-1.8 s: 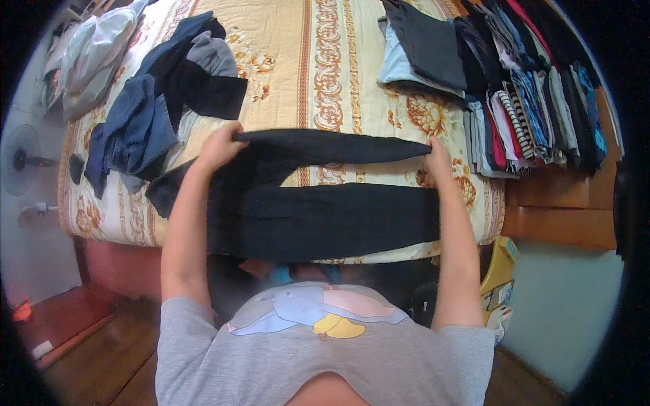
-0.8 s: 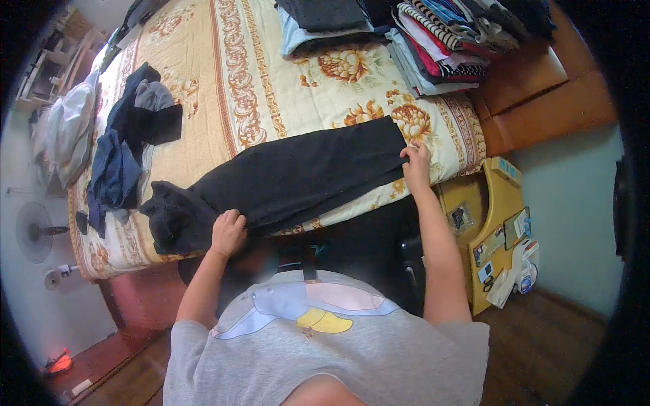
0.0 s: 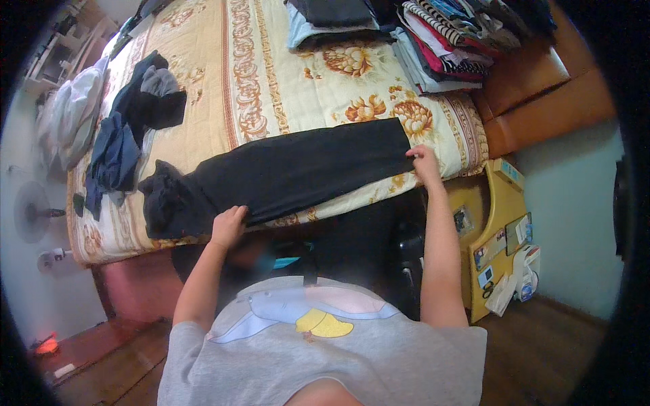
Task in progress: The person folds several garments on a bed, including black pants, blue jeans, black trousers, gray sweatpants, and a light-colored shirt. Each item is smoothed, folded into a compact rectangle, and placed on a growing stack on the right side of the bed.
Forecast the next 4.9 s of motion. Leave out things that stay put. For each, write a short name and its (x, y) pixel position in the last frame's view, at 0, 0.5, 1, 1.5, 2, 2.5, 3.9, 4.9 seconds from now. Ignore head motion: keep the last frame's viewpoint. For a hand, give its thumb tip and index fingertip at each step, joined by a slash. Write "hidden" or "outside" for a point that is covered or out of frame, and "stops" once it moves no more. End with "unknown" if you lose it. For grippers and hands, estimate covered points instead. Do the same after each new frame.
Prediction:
black pants: (284, 177) (275, 179) (278, 178) (292, 175) (243, 187) (205, 198) (232, 189) (279, 180)
left hand: (242, 223)/(245, 212) (243, 221)/(249, 208) (278, 209)/(281, 197) (197, 191)/(179, 184) (167, 198)/(166, 200) (189, 183)/(190, 172) (172, 222)/(169, 226) (206, 224)/(212, 230)
right hand: (413, 160)/(408, 157) (394, 120)/(405, 120) (435, 136)/(448, 137) (469, 157)/(475, 157) (226, 138)/(236, 135) (148, 177)/(150, 169) (266, 220)/(257, 206) (418, 178)/(411, 184)

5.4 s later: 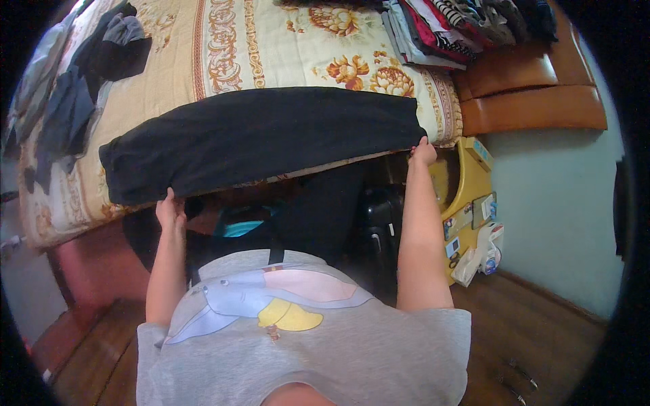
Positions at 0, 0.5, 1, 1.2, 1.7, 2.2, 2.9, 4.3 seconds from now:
black pants: (266, 134) (270, 133) (268, 134) (268, 133) (266, 135) (248, 136) (210, 146) (209, 139)
left hand: (170, 185)/(169, 191) (156, 189)/(155, 193) (146, 192)/(147, 190) (149, 192)/(146, 192) (151, 193)/(147, 193) (111, 196)/(100, 205) (124, 174)/(125, 166) (126, 172)/(122, 159)
right hand: (422, 135)/(416, 142) (411, 117)/(418, 123) (409, 110)/(408, 113) (412, 101)/(410, 100) (416, 120)/(417, 122) (335, 86)/(339, 88) (240, 120)/(248, 103) (232, 76)/(234, 71)

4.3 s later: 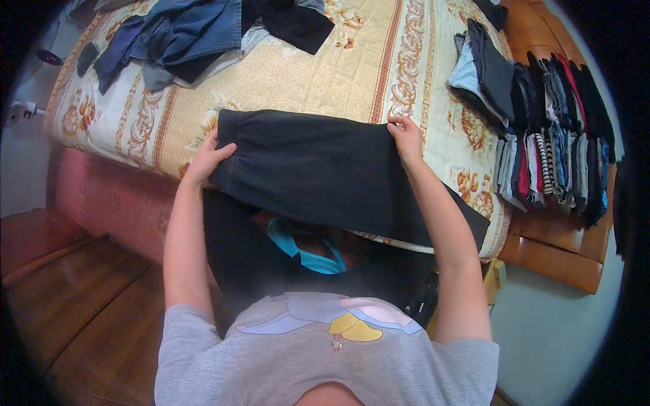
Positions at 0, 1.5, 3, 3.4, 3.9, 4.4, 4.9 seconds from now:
black pants: (347, 175) (394, 195) (384, 191) (370, 178) (350, 173) stops
left hand: (237, 145)/(233, 124) (342, 165)/(352, 139) (433, 237)/(440, 218) (398, 159)/(418, 184) (386, 178)/(375, 180) (376, 186)/(359, 189) (225, 152)/(212, 145)
right hand: (388, 126)/(390, 121) (454, 213)/(468, 208) (498, 226)/(491, 218) (421, 188)/(419, 175) (431, 206)/(446, 200) (413, 197)/(436, 184) (361, 202)/(381, 177)

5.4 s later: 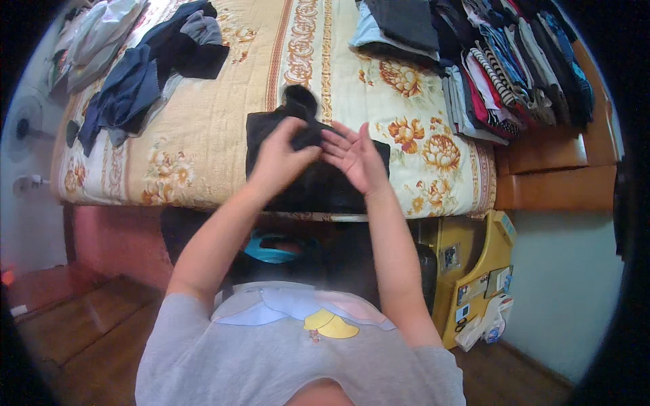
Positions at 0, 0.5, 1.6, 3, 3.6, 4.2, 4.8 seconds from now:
black pants: (315, 173) (323, 166) (330, 169) (358, 97) (403, 22) (397, 14) (397, 14)
left hand: (313, 150)/(302, 129) (353, 203)/(356, 183) (305, 141)/(300, 127) (329, 61)/(332, 69) (385, 21)/(378, 23) (309, 43)/(305, 41) (154, 109)/(145, 98)
right hand: (365, 125)/(333, 127) (376, 155)/(374, 152) (379, 175)/(387, 164) (408, 98)/(391, 101) (432, 40)/(435, 42) (403, 61)/(407, 56) (308, 116)/(306, 109)

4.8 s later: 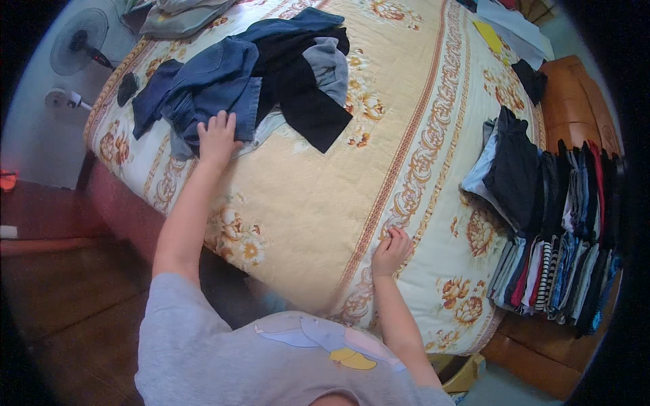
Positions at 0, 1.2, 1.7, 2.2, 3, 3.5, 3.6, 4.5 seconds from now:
blue jeans: (213, 89) (258, 157) (303, 183) (312, 161) (320, 204) (332, 183) (326, 189) (333, 229)
left hand: (235, 138)/(229, 119) (260, 208)/(241, 196) (231, 115)/(206, 110) (229, 129)/(208, 123) (278, 322)/(294, 321) (187, 156)/(197, 144) (167, 150)/(179, 141) (180, 200)/(195, 190)
right hand: (390, 239)/(392, 231) (420, 311)/(417, 313) (473, 299)/(472, 294) (517, 157)/(509, 151) (334, 155)/(356, 154) (479, 293)/(484, 282) (460, 311)/(462, 301) (437, 316)/(449, 325)

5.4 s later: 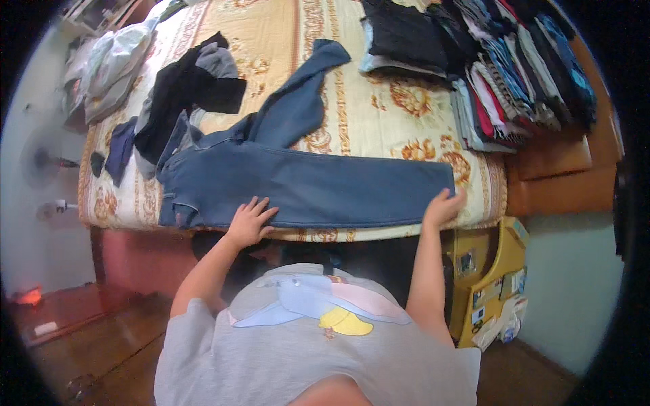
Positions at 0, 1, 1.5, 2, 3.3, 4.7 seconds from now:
blue jeans: (289, 181) (283, 190) (248, 160) (285, 181) (301, 189) (307, 189)
left hand: (270, 227)/(274, 208) (254, 182)/(266, 172) (214, 146)/(211, 145) (270, 156)/(258, 139) (254, 200)/(251, 198) (292, 221)/(307, 206)
right hand: (438, 188)/(449, 186) (327, 144)/(341, 131) (322, 70)/(316, 68) (392, 108)/(385, 109) (434, 182)/(422, 170) (449, 188)/(455, 191)

